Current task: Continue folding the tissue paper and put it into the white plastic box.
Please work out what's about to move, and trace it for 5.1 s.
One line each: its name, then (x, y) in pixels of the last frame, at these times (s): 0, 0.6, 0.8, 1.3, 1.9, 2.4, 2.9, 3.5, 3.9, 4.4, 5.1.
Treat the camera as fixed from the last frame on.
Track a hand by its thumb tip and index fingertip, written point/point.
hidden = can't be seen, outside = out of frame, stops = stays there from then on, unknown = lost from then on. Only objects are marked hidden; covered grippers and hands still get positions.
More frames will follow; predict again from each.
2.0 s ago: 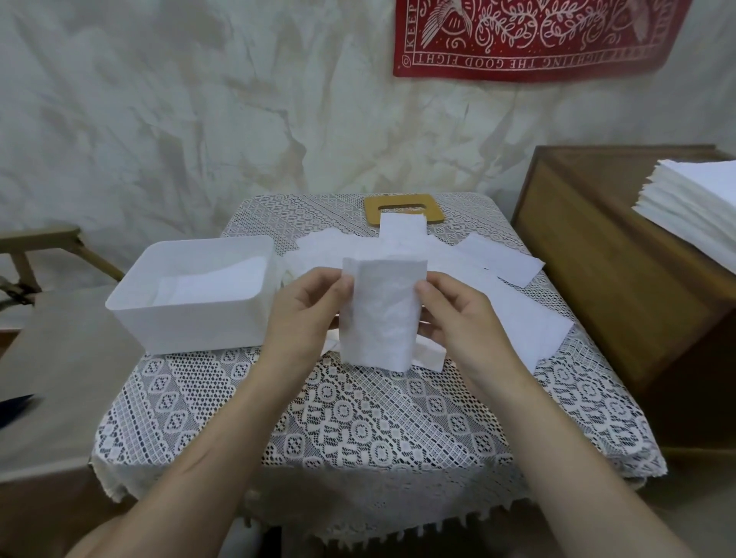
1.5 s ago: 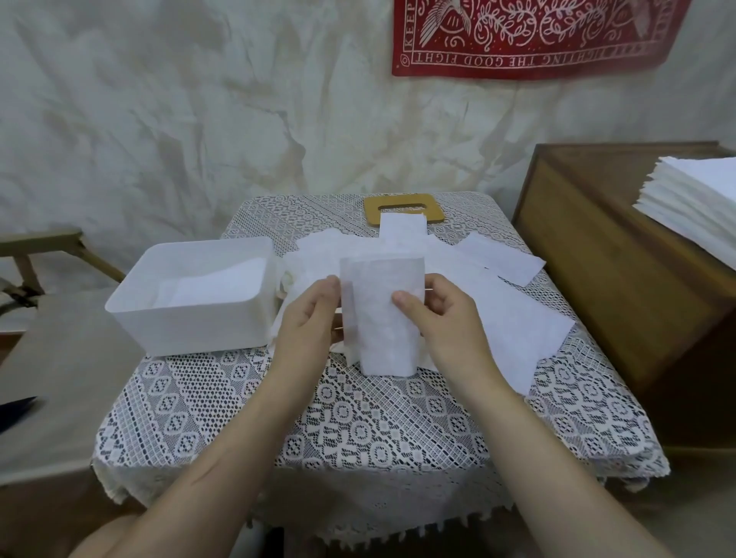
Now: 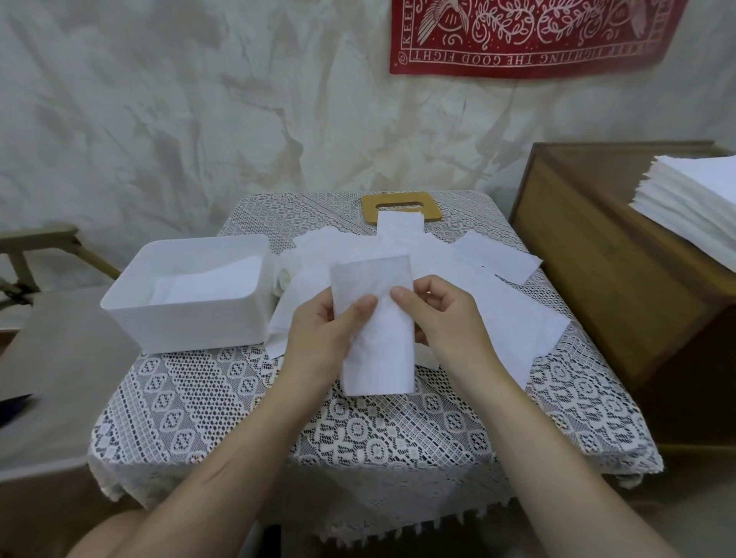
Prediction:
stack of folded white tissues: (375, 326) (367, 329) (373, 325) (360, 324) (357, 330) (360, 330) (370, 334) (382, 330) (359, 327) (351, 328) (352, 333)
white tissue sheet: hidden hidden hidden (452, 314) (428, 339) (433, 294) (382, 330) hidden hidden hidden hidden
left hand: (371, 298)/(375, 292) (353, 293)/(360, 302) (362, 302)/(366, 307) (351, 301)/(358, 302) (348, 311)/(358, 308) (348, 310)/(359, 309) (340, 294)/(369, 295) (363, 315)/(374, 310) (346, 313)/(355, 307) (337, 320)/(345, 308) (334, 318)/(346, 315)
right hand: (395, 291)/(399, 305) (387, 321)/(394, 329) (393, 315)/(398, 328) (416, 306)/(436, 286) (438, 324)/(440, 323) (454, 275)/(448, 280) (395, 305)/(399, 315) (399, 309)/(404, 309) (410, 316)/(412, 329) (427, 331)/(437, 326) (427, 317)/(433, 317)

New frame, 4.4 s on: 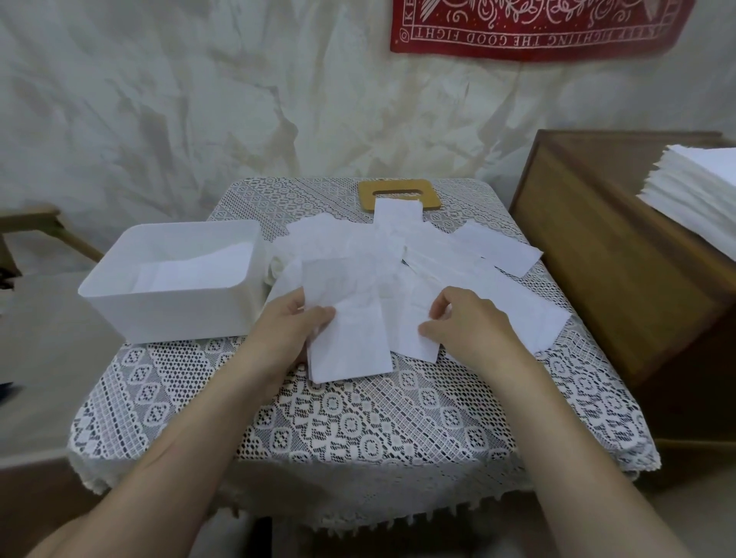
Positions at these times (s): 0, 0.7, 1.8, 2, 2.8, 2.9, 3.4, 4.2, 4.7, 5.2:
stack of folded white tissues: (346, 320) (347, 325) (343, 326) (347, 329) (362, 327) (365, 331) (372, 330) (372, 327) (380, 327) (393, 322)
white tissue sheet: (413, 313) (412, 309) (419, 296) (421, 312) (443, 291) (417, 308) (379, 324) hidden hidden hidden
left hand: (331, 311)/(339, 299) (328, 309)/(340, 306) (326, 305)/(337, 307) (332, 304)/(342, 308) (335, 298)/(353, 303) (338, 300)/(360, 305) (333, 286)/(371, 297) (356, 310)/(365, 297) (368, 305)/(372, 315) (376, 308)/(389, 315)
right hand: (424, 324)/(435, 318) (425, 309)/(431, 309) (445, 293)/(435, 284) (449, 300)/(452, 284) (454, 268)/(445, 269) (428, 281)/(420, 284) (396, 291)/(391, 301) (397, 296)/(400, 296) (444, 313)/(445, 322) (522, 320)/(546, 319)

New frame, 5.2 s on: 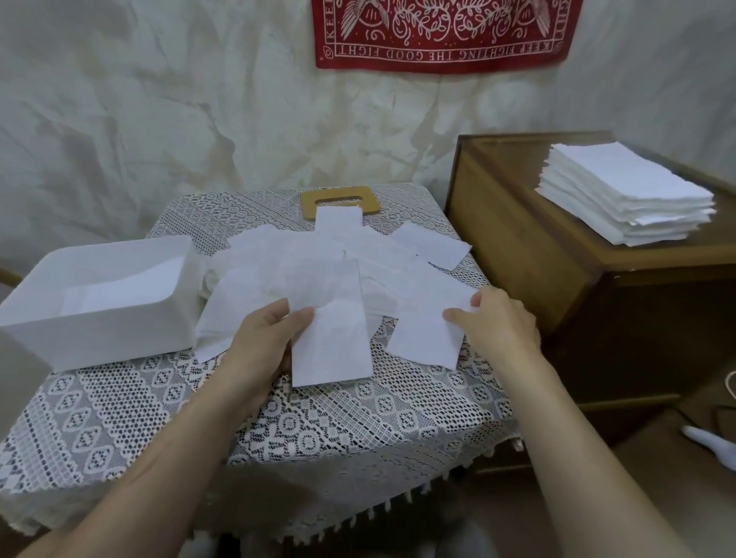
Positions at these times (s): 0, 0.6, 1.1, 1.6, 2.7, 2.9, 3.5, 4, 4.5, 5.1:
stack of folded white tissues: (328, 322) (312, 318) (282, 323) (288, 320) (309, 322) (310, 323) (306, 323) (302, 321) stops
white tissue sheet: (431, 320) (399, 298) (365, 331) (351, 283) (299, 318) hidden hidden hidden hidden hidden
white tissue sheet: (431, 297) (431, 297) (431, 297) (431, 297) (431, 297) (431, 297) (431, 297) (431, 297) (431, 297) (402, 283)
left hand: (310, 310)/(323, 316) (293, 304)/(307, 304) (264, 311)/(276, 318) (260, 306)/(277, 311) (284, 309)/(300, 299) (286, 310)/(299, 299) (286, 311)/(297, 302) stops
right hand: (449, 308)/(472, 306) (416, 270)/(417, 267) (377, 303)/(381, 305) (386, 263)/(385, 262) (331, 293)/(329, 293) (333, 292)/(331, 294) (326, 299)/(324, 300) (316, 310)/(321, 317) (356, 301)/(356, 308) (406, 288)/(403, 291)

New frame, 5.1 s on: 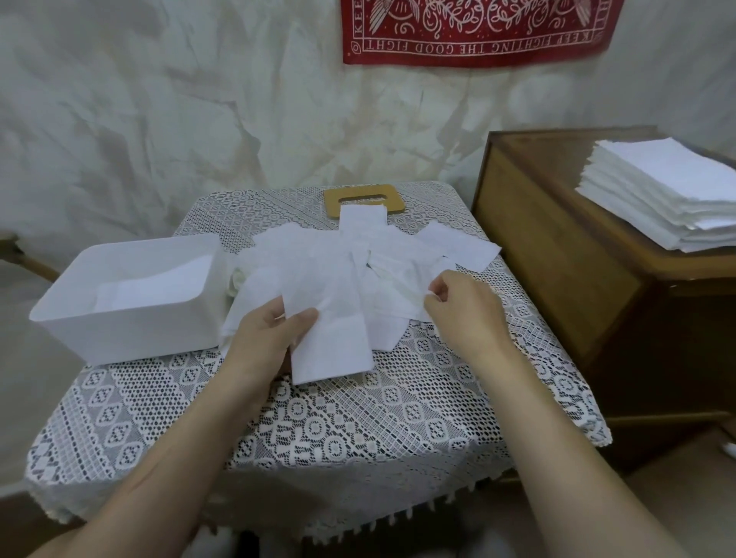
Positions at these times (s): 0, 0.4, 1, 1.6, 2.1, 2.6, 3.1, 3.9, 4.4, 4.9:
white tissue sheet: (435, 288) (403, 324) (407, 325) (405, 320) (400, 320) (325, 316) (322, 316) hidden hidden hidden
left hand: (312, 311)/(319, 301) (300, 312)/(307, 303) (300, 313)/(307, 305) (300, 310)/(308, 303) (297, 309)/(307, 300) (299, 306)/(317, 302) (298, 301)/(313, 300) (315, 313)/(321, 297) stops
right hand: (435, 291)/(432, 294) (414, 300)/(414, 298) (414, 292)/(419, 293) (424, 285)/(425, 288) (417, 288)/(416, 287) (360, 291)/(363, 290) (354, 296)/(351, 295) (340, 299)/(343, 303) (343, 298)/(352, 297) (356, 305)/(355, 321)

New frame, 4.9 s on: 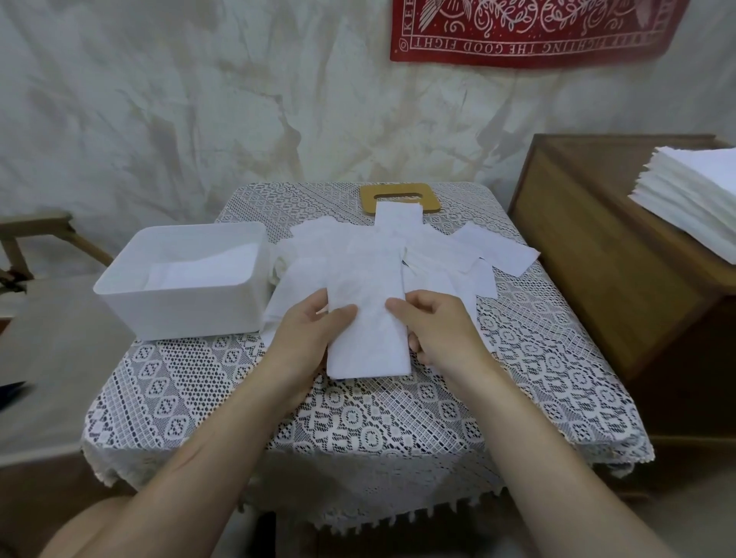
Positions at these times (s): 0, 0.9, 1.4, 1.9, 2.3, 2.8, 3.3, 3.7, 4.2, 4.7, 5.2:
stack of folded white tissues: (368, 315) (367, 308) (363, 307) (364, 306) (364, 307) (354, 301) (371, 308) (373, 309) (373, 314) (361, 320) (361, 316)
white tissue sheet: (446, 311) (438, 322) (440, 320) (440, 325) (441, 325) (445, 274) (375, 304) hidden hidden hidden hidden
left hand: (353, 306)/(362, 294) (345, 307)/(348, 298) (341, 306)/(346, 296) (342, 305)/(347, 296) (341, 306)/(347, 299) (330, 296)/(337, 292) (339, 291)/(354, 286) (350, 303)/(355, 289) (350, 303)/(356, 291) (348, 309)/(352, 297) (343, 305)/(351, 296)
right hand: (396, 300)/(393, 316) (450, 303)/(456, 297) (455, 293)/(457, 295) (456, 303)/(449, 290) (448, 303)/(445, 298) (462, 261)/(465, 260) (399, 286)/(404, 288) (394, 288)/(401, 291) (386, 299)/(387, 314) (429, 300)/(429, 306) (449, 298)/(450, 295)

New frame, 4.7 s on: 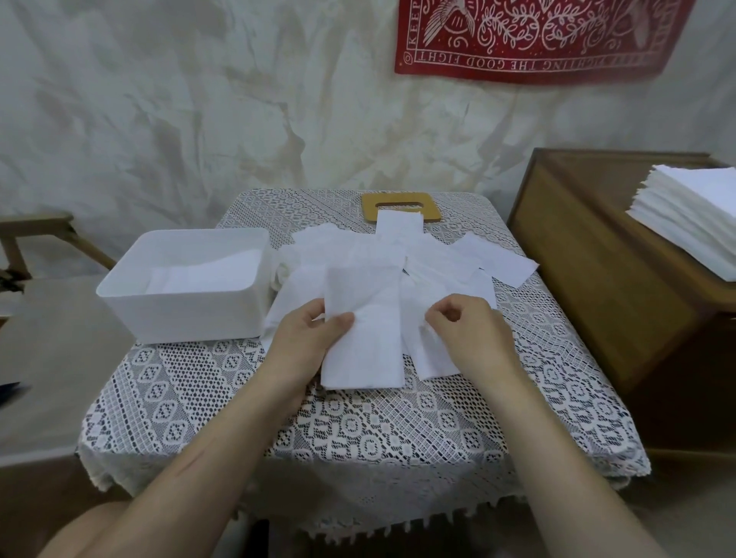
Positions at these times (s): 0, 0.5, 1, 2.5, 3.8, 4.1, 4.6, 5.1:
stack of folded white tissues: (362, 328) (362, 324) (359, 323) (375, 316) (370, 360) (387, 325) (384, 344) (356, 313)
white tissue sheet: (436, 330) (436, 329) (436, 329) (380, 311) hidden hidden hidden hidden
left hand: (349, 316)/(353, 305) (344, 312)/(353, 304) (341, 311)/(350, 303) (333, 290)/(353, 291) (371, 329)/(374, 316) (361, 328)/(359, 313) (356, 338)/(352, 316) (310, 301)/(318, 287)
right hand: (429, 309)/(429, 316) (449, 307)/(450, 305) (441, 305)/(449, 309) (396, 295)/(389, 294) (390, 318)/(381, 311) (425, 306)/(422, 301) (427, 341)/(427, 352) (404, 303)/(391, 293)

